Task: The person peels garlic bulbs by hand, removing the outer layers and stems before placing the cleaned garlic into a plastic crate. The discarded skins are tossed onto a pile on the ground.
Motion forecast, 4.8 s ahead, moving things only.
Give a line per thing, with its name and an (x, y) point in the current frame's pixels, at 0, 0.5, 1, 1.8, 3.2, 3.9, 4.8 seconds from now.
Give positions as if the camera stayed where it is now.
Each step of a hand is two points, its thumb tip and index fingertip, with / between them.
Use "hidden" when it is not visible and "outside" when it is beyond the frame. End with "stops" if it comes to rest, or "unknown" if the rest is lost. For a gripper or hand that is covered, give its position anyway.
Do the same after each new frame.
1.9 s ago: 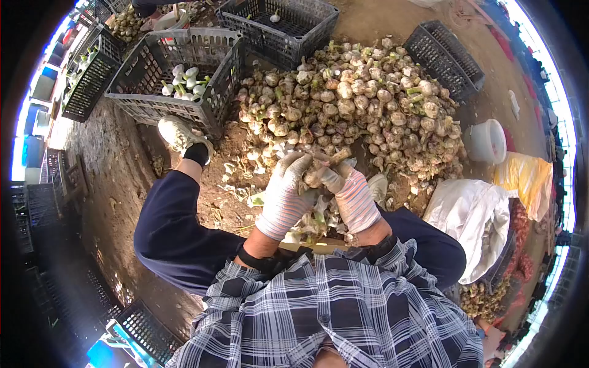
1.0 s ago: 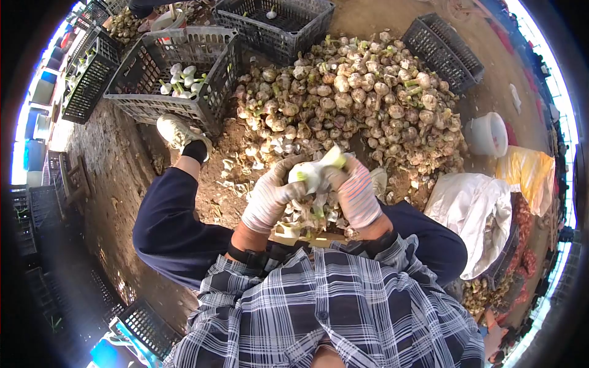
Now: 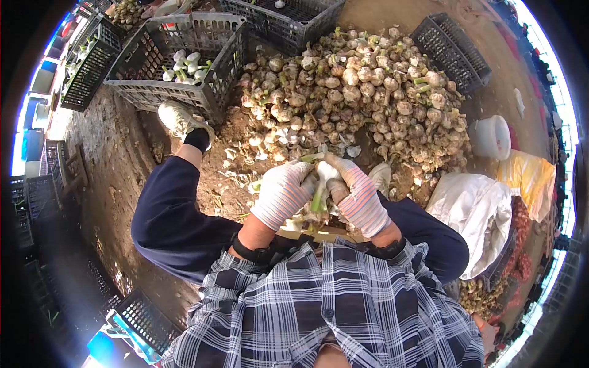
garlic bulb with green stem: (327, 172) (322, 174) (308, 170) hidden hidden hidden hidden
left hand: (311, 175)/(312, 165) (295, 159)/(304, 163) (302, 157)/(306, 158) (282, 152)/(283, 153) (330, 180)/(314, 142) (323, 171)/(315, 150) (322, 177)/(301, 145)
right hand: (333, 182)/(328, 156) (324, 186)/(317, 162) (320, 177)/(306, 165) (286, 130)/(281, 124) (331, 162)/(321, 156) (324, 165)/(318, 152) (332, 173)/(332, 155)

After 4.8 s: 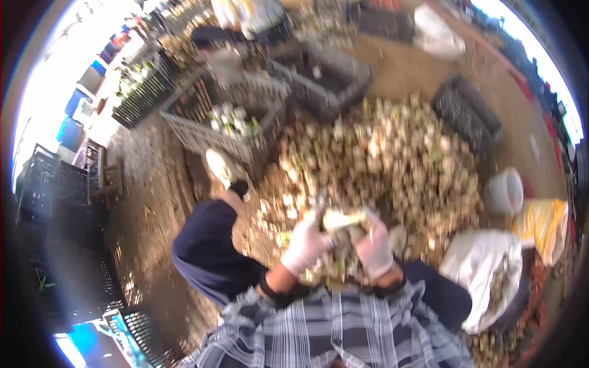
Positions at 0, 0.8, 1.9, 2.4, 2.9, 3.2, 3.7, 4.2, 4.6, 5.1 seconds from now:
garlic bulb with green stem: (333, 221) (338, 232) (346, 234) (347, 233) (343, 231) (347, 230) (356, 240) (357, 238) (363, 246) (359, 234)
left hand: (342, 230)/(327, 204) (345, 247)/(345, 218) (341, 240)/(338, 234) (340, 232)/(340, 226) (326, 219)/(329, 218) (339, 236)/(336, 231) (335, 233)/(338, 234) (358, 247)/(360, 214) (361, 253)/(370, 226) (365, 242)/(360, 218)
right hand: (350, 227)/(350, 213) (348, 241)/(347, 225) (353, 242)/(346, 222) (350, 243)/(348, 221) (345, 239)/(341, 218) (347, 238)/(346, 217) (358, 251)/(354, 227) (363, 240)/(360, 225) (373, 230)/(367, 229) (373, 228)/(369, 221)

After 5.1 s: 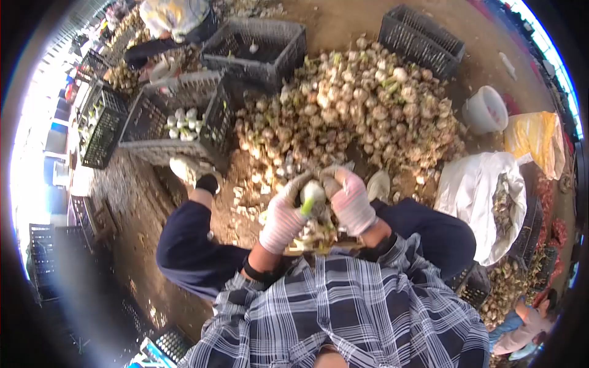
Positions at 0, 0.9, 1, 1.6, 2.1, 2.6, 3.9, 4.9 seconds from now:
garlic bulb with green stem: (312, 192) (309, 201) (308, 201) (307, 197) (311, 203) (310, 195) (308, 202) (265, 147)
left hand: (320, 200)/(308, 175) (297, 205)/(305, 182) (296, 207)/(306, 184) (309, 201)/(302, 176) (310, 213)/(303, 175) (304, 209)/(295, 176) (304, 213)/(296, 173) (241, 125)/(251, 126)
right hand: (325, 181)/(319, 175) (311, 214)/(304, 183) (313, 212)/(305, 186) (325, 177)/(319, 170) (318, 186)/(318, 178) (299, 191)/(301, 176) (305, 200)/(304, 185) (308, 184)/(304, 175)

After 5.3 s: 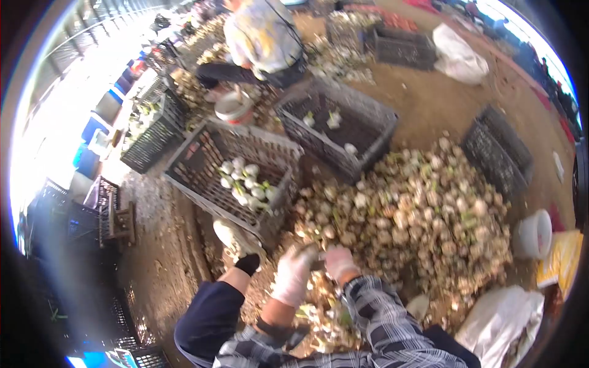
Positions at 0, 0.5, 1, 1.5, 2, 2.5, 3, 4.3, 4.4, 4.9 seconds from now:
garlic bulb with green stem: hidden (336, 307) (321, 350) (315, 362) (295, 359) (312, 358) (349, 332) (325, 300) (282, 269) hidden
left hand: (313, 249)/(313, 242) (342, 315)/(335, 292) (323, 361)/(323, 338) outside/(308, 347) outside/(290, 342) outside/(312, 340) (338, 334)/(337, 327) (297, 283)/(304, 287) (289, 280)/(298, 284) (323, 293)/(324, 291)
right hand: (329, 263)/(323, 254) (353, 306)/(351, 296) (322, 356)/(318, 349) (318, 362)/(315, 352) (304, 363)/(300, 357) outside/(325, 333) (355, 337)/(347, 321) (318, 315)/(319, 295) (291, 295)/(284, 258) (345, 235)/(351, 229)

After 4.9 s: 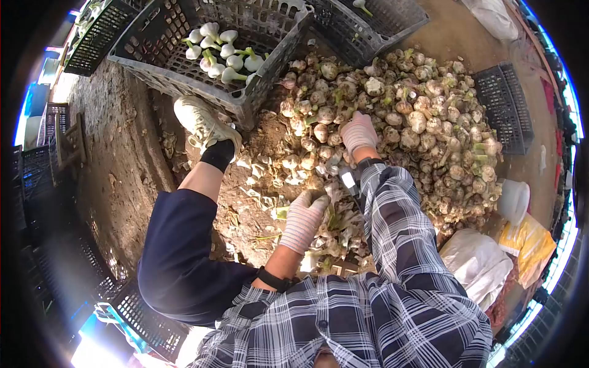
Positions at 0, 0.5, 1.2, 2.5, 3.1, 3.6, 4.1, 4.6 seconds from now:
garlic bulb with green stem: hidden (356, 215) (372, 253) (378, 252) (366, 239) (371, 230) (363, 235) (368, 248)
left hand: (325, 197)/(324, 193) (359, 233)/(350, 189) (370, 255)/(376, 237) (362, 254)/(362, 244) (350, 225)/(356, 220) (366, 243)/(358, 225) (344, 222)/(347, 227) (361, 248)/(364, 237)
right hand: (349, 124)/(356, 118) (366, 216)/(366, 204) (388, 255)/(387, 239) (379, 264)/(386, 243) (361, 256)/(367, 221) (366, 248)/(377, 217) (368, 258)/(365, 231) (381, 262)/(361, 244)

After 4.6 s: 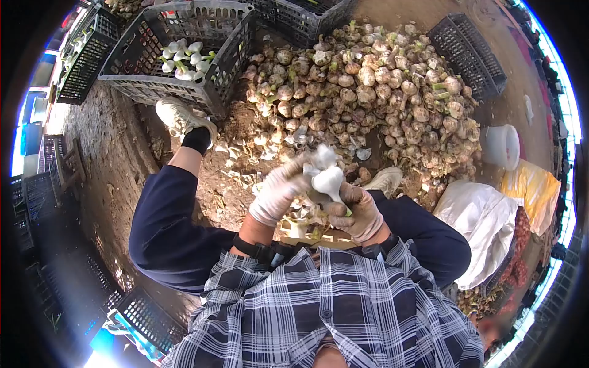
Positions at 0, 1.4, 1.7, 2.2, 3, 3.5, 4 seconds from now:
garlic bulb with green stem: hidden (311, 158) (327, 172) (329, 183) (335, 179) (347, 179) (339, 181)
left hand: (308, 169)/(319, 168) (324, 173)/(307, 132) (337, 190)/(323, 137) (332, 190)/(336, 161) (345, 202)/(336, 157) (333, 190)/(332, 173) (319, 172)/(322, 174)
right hand: (344, 191)/(320, 179) (324, 154)/(319, 146) (335, 170)/(331, 157) (348, 179)/(336, 169) (343, 174)/(347, 154) (351, 193)/(348, 162) (352, 196)/(350, 164)

